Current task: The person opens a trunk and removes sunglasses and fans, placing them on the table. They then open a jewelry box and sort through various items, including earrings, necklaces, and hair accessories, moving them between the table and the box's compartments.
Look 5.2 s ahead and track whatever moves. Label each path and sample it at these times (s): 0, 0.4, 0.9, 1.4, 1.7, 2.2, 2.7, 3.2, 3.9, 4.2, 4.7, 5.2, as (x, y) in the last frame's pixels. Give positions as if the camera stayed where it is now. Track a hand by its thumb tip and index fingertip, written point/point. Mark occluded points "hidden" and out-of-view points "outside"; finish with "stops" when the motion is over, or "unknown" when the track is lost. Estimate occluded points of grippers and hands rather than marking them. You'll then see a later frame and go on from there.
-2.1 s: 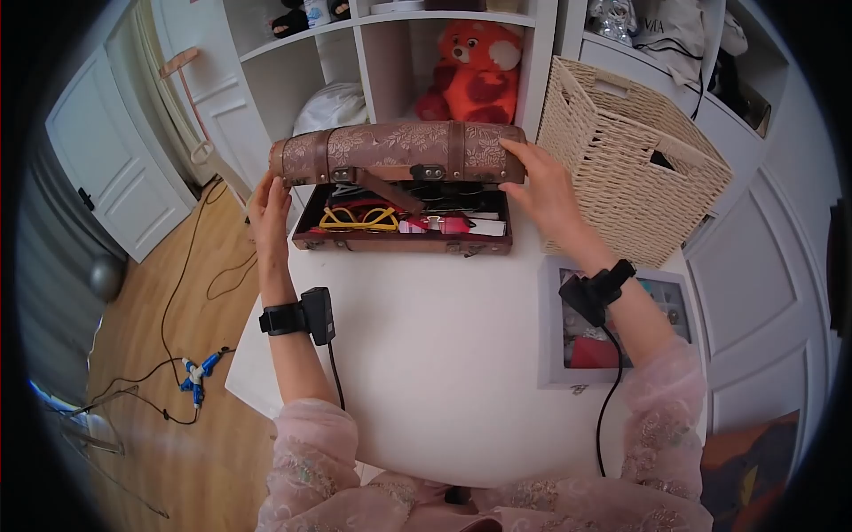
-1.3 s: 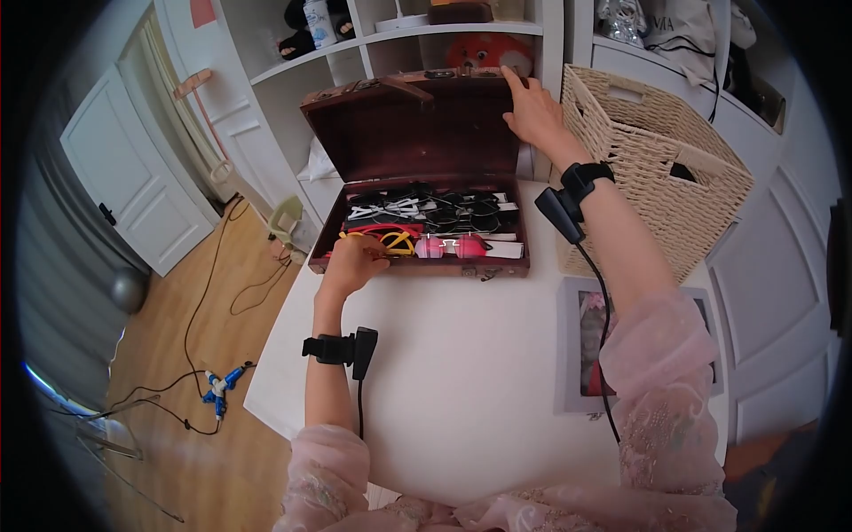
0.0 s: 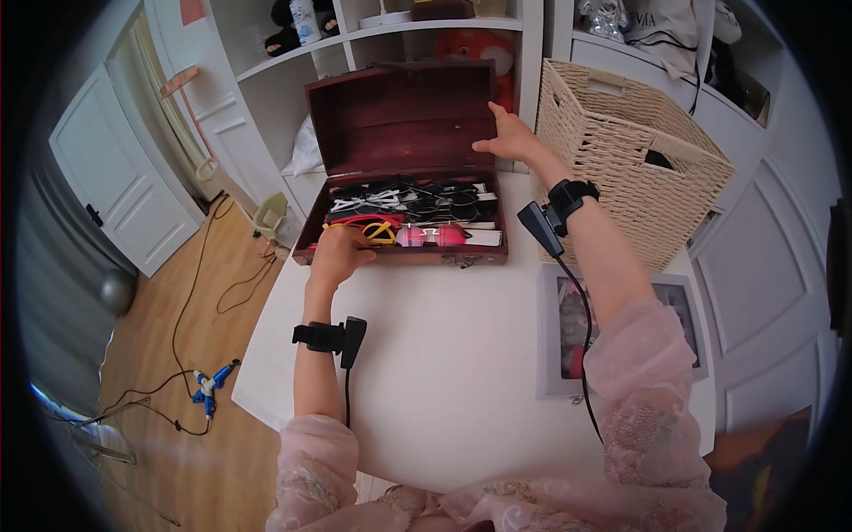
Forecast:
left hand: (368, 256)/(365, 245) (373, 255)/(367, 244) (362, 253)/(357, 237) (363, 254)/(361, 242) (366, 256)/(365, 244) (365, 252)/(362, 245) (355, 235)/(352, 232) (339, 214)/(337, 211) (356, 231)/(360, 221) (356, 235)/(361, 224) (359, 240)/(364, 230) (360, 237)/(364, 235)
right hand: (475, 148)/(494, 101) (480, 154)/(500, 110) (485, 167)/(505, 120) (454, 156)/(487, 134) (448, 165)/(479, 148) (473, 194)/(494, 179) (479, 198)/(482, 191) (478, 203)/(480, 197) (469, 213)/(468, 209) (466, 216)/(467, 210) stops

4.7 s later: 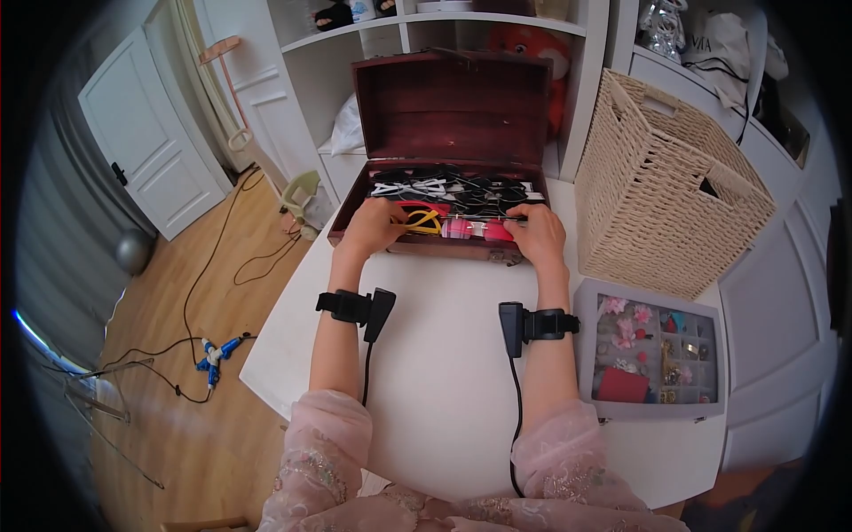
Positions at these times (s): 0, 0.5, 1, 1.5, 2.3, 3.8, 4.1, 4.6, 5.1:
yellow-framed sunglasses: (414, 221) (416, 222) (415, 222) (416, 218) (414, 209) (380, 236) (379, 237) (387, 239) (386, 263)
round red-lens sunglasses: (477, 229) (480, 228) (479, 227) (479, 228) (480, 230) (488, 229) (485, 231) (494, 227) (476, 238)
left hand: (399, 229)/(405, 219) (400, 226)/(404, 224) (399, 226)/(402, 225) (399, 219)/(398, 223) (403, 211)/(405, 206) (386, 228)/(383, 227) (387, 227)/(382, 223) (381, 238)/(381, 229) (385, 262)/(386, 255)
right hand: (509, 225)/(513, 214) (509, 223)/(514, 215) (510, 222)/(515, 216) (509, 222)/(514, 215) (516, 216)/(515, 216) (519, 209)/(520, 208) (510, 226)/(514, 220) (520, 213)/(526, 207) (507, 226)/(511, 218)

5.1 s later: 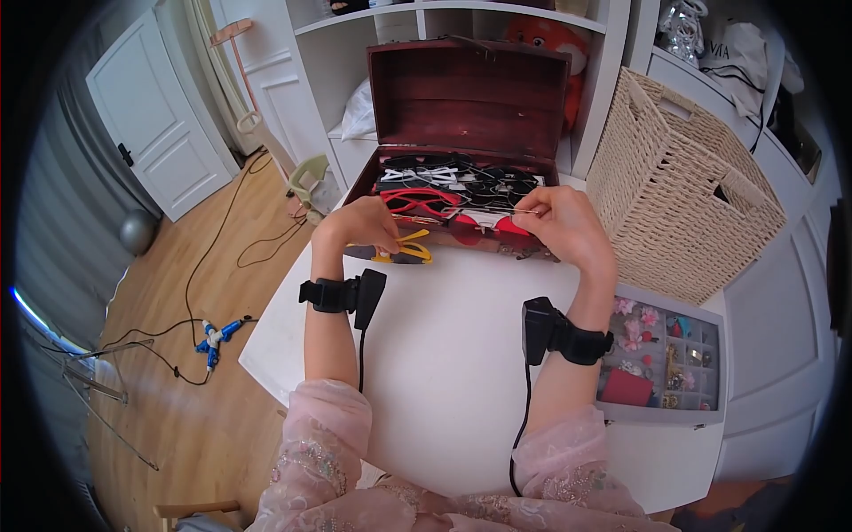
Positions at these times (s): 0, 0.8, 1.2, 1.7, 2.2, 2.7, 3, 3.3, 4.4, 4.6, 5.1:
round red-lens sunglasses: (489, 229) (492, 271) (488, 275) (486, 278) (480, 284) stops
left hand: (393, 249)/(394, 243) (392, 252)/(390, 247) (389, 258)/(386, 248) (383, 259)/(380, 247) (383, 257)/(380, 246) (389, 260)/(384, 247) (400, 249)/(395, 240) (408, 194)/(410, 182) (406, 207)/(409, 194) (405, 205)/(406, 194) (395, 207)/(399, 201)
right hand: (521, 218)/(524, 211) (513, 253)/(518, 245) (515, 262)/(517, 253) (516, 268)/(520, 259) (516, 266)/(518, 261) (516, 260)/(518, 258) (514, 256)/(519, 256) (515, 251)/(525, 253) (514, 249)/(522, 244) (515, 248)/(521, 242) (514, 244)/(520, 234)

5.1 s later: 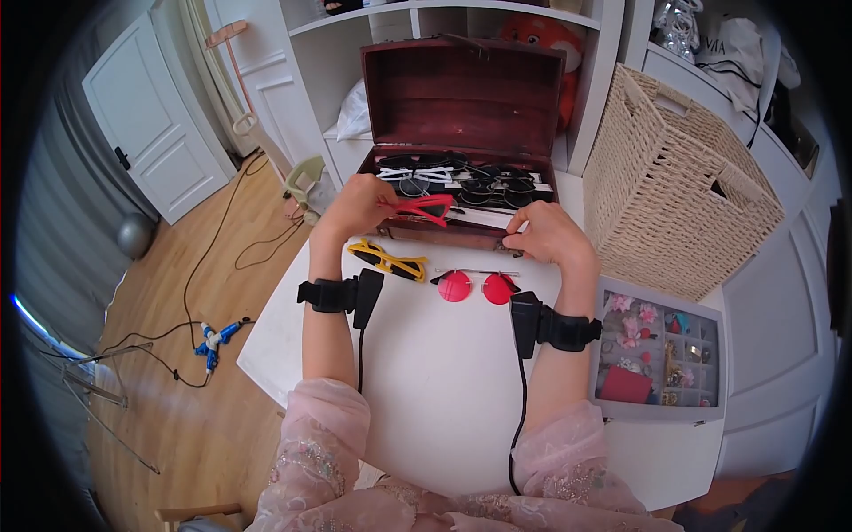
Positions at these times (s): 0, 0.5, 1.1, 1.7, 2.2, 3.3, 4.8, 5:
red-framed sunglasses: (415, 209) (399, 254) (397, 256) (399, 263) (388, 253) stops
round clear wire-rimmed glasses: (429, 194) (429, 194) (429, 194) (429, 194) (429, 194) (450, 208) (479, 263) (480, 272)
left hand: (390, 206)/(394, 200) (383, 241)/(390, 233) (378, 243)/(382, 238) (378, 240)/(384, 236) (388, 226)/(393, 228) (433, 205)/(438, 200) (465, 247)/(465, 236) (462, 253)/(460, 247)
right hand: (510, 242)/(516, 231) (509, 242)/(516, 230) (509, 242)/(514, 232) (509, 243)/(515, 233) (509, 241)/(514, 232) (506, 236)/(512, 222) (505, 261)/(503, 246) (508, 265)/(504, 252)

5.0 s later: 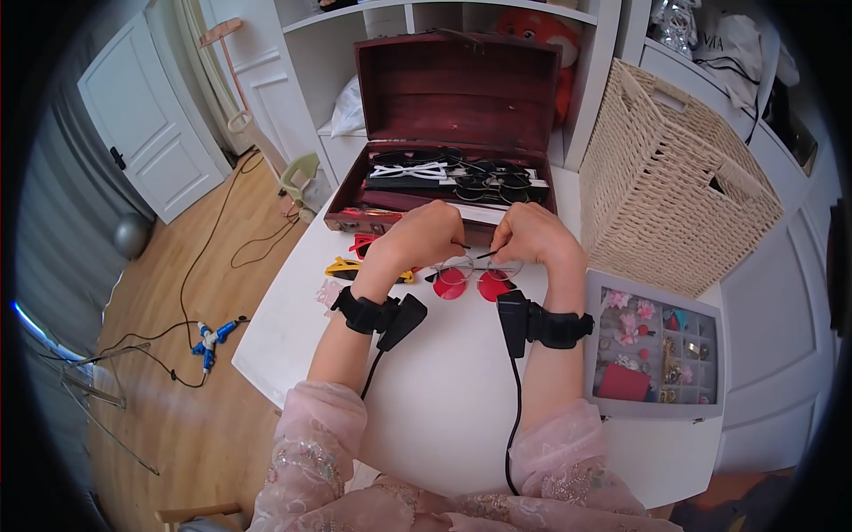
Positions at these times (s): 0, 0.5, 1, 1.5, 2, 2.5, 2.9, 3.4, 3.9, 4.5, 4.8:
round dark-lens metal sunglasses: hidden (490, 190) (490, 190) (490, 190) (490, 190) (485, 190) (480, 183) (448, 171) (427, 166) (427, 173) (441, 191)
left hand: (457, 250)/(455, 244) (457, 266)/(452, 261) (456, 271)/(449, 264) (446, 252)/(446, 245) (399, 217)/(400, 210) (387, 213)/(385, 203) (389, 216)/(385, 199) (418, 203)/(420, 151) (392, 169)/(391, 177) (401, 177)/(401, 183) (410, 180)/(418, 176)
right hand: (504, 262)/(500, 249) (507, 259)/(497, 244) (516, 218)/(520, 208) (498, 235)/(509, 210) (498, 231)/(518, 203) (501, 226)/(519, 199) (508, 206)/(521, 181) (472, 202)/(485, 171) (463, 199)/(467, 172) (468, 219)/(461, 161) (469, 217)/(472, 193)

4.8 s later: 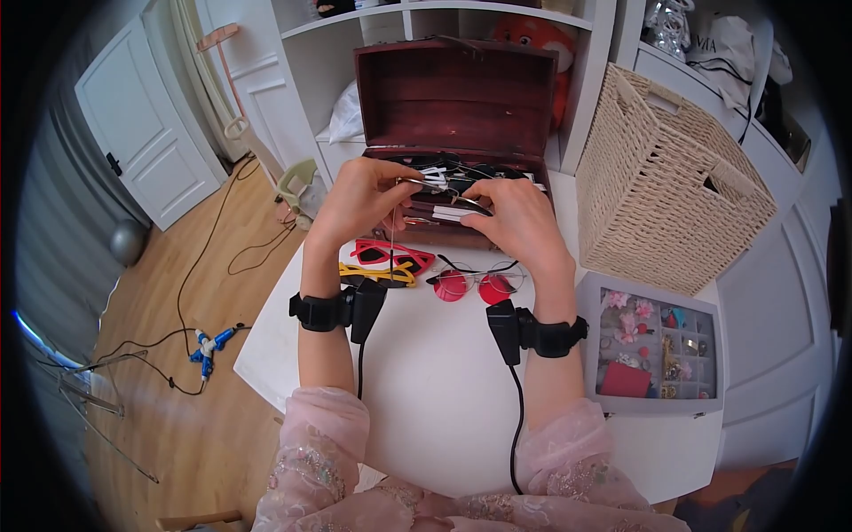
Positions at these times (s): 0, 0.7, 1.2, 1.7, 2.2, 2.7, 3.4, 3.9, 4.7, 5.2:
round dark-lens metal sunglasses: (443, 196) (443, 188) (435, 196) (411, 207) (382, 253) (384, 260) stops
square dark-lens metal sunglasses: hidden hidden hidden (488, 191) (488, 191) (488, 191) (488, 191) (485, 195) (473, 292) (477, 315)
left hand: (413, 185)/(420, 180) (411, 177)/(417, 150) (410, 186)/(406, 150) (388, 203)/(378, 179) (337, 188)/(326, 178) (324, 201)/(310, 186) (323, 206)/(310, 189) (331, 204)/(319, 188) (340, 208)/(326, 190) (346, 211)/(333, 193)
right hand: (470, 220)/(473, 197) (464, 212)/(466, 201) (458, 225)/(457, 210) (431, 231)/(431, 217) (407, 265)/(407, 252) (405, 268)/(404, 262) (509, 185)/(504, 179) (501, 184)/(500, 180) (489, 276)/(490, 271) (494, 304)/(492, 292)

